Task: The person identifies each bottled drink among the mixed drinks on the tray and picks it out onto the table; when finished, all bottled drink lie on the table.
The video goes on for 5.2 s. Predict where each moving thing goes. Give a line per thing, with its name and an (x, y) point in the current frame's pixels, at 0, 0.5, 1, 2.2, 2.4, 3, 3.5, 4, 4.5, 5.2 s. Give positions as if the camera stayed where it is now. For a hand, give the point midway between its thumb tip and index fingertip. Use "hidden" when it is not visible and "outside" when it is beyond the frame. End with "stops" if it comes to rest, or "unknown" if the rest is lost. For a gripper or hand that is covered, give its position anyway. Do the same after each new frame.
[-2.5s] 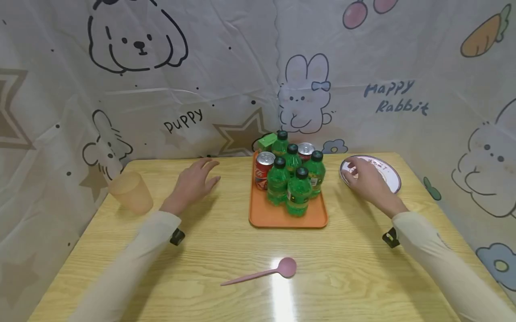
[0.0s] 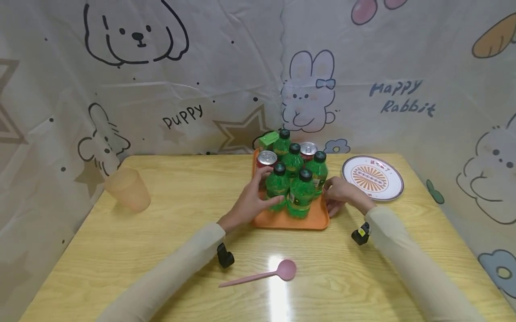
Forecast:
green soda bottle with black cap: (277, 187) (278, 190) (260, 186) (223, 156) (225, 151) stops
left hand: (278, 182) (279, 185) (262, 179) (223, 145) (226, 142) (228, 144) (227, 145) (225, 143) (208, 136) (242, 155)

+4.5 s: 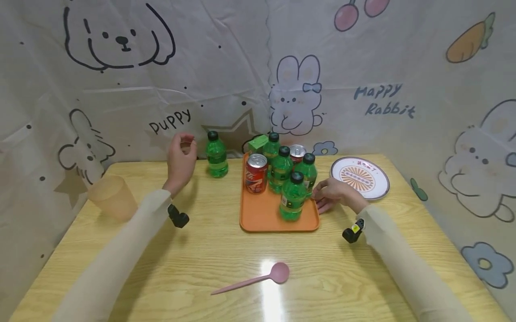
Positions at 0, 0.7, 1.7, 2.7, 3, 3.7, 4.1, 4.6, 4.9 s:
green soda bottle with black cap: (293, 197) (293, 197) (293, 197) (293, 198) (293, 197) (286, 207) (279, 194) (252, 176) (235, 171)
left hand: (197, 140) (231, 158) (276, 182) (292, 191) (293, 191) (289, 201) (279, 187) (253, 171) (236, 166)

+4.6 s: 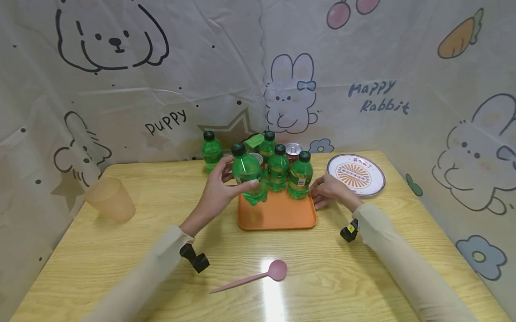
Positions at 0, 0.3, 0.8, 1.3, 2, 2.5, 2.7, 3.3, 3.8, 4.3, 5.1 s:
green soda bottle with black cap: (248, 175) (231, 170) (204, 157) (186, 152) (189, 156) stops
left hand: (249, 170) (232, 166) (205, 153) (190, 147) (192, 151) (190, 152) (190, 151) (188, 153) (180, 156) (212, 151) (258, 150)

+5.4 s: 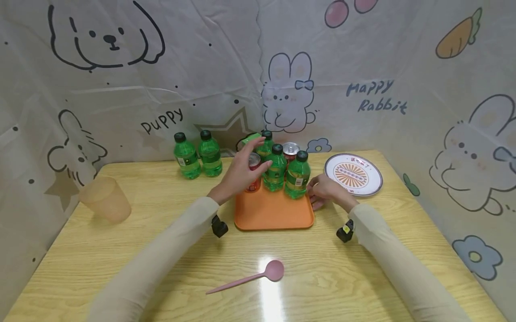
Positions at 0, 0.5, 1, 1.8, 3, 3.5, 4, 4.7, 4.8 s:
green soda bottle with black cap: (275, 168) (275, 168) (278, 172) (280, 191) (271, 188) (245, 178) (221, 181) (206, 176) (208, 176)
left hand: (268, 150) (279, 152) (283, 162) (284, 181) (270, 179) (245, 171) (220, 173) (206, 168) (207, 169)

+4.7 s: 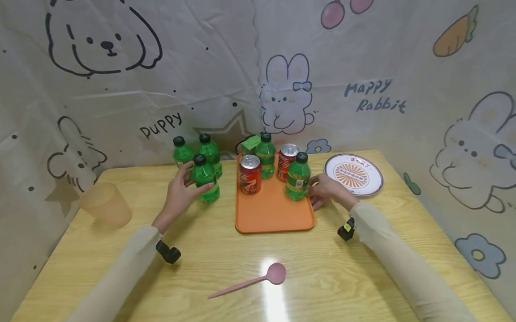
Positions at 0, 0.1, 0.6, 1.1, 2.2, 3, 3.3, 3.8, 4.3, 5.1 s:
left hand: (206, 171) (206, 172) (209, 168) (209, 166) (199, 161) (238, 166) (260, 167) (282, 165) (296, 165) (300, 173)

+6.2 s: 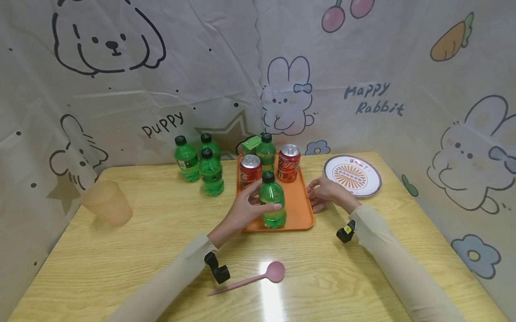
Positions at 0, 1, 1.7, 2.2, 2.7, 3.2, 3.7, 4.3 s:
green soda bottle with black cap: (272, 200) (225, 189) (185, 175) stops
left hand: (272, 189) (224, 178) (189, 166) (184, 164) (188, 167) (188, 167) (177, 161) (223, 162)

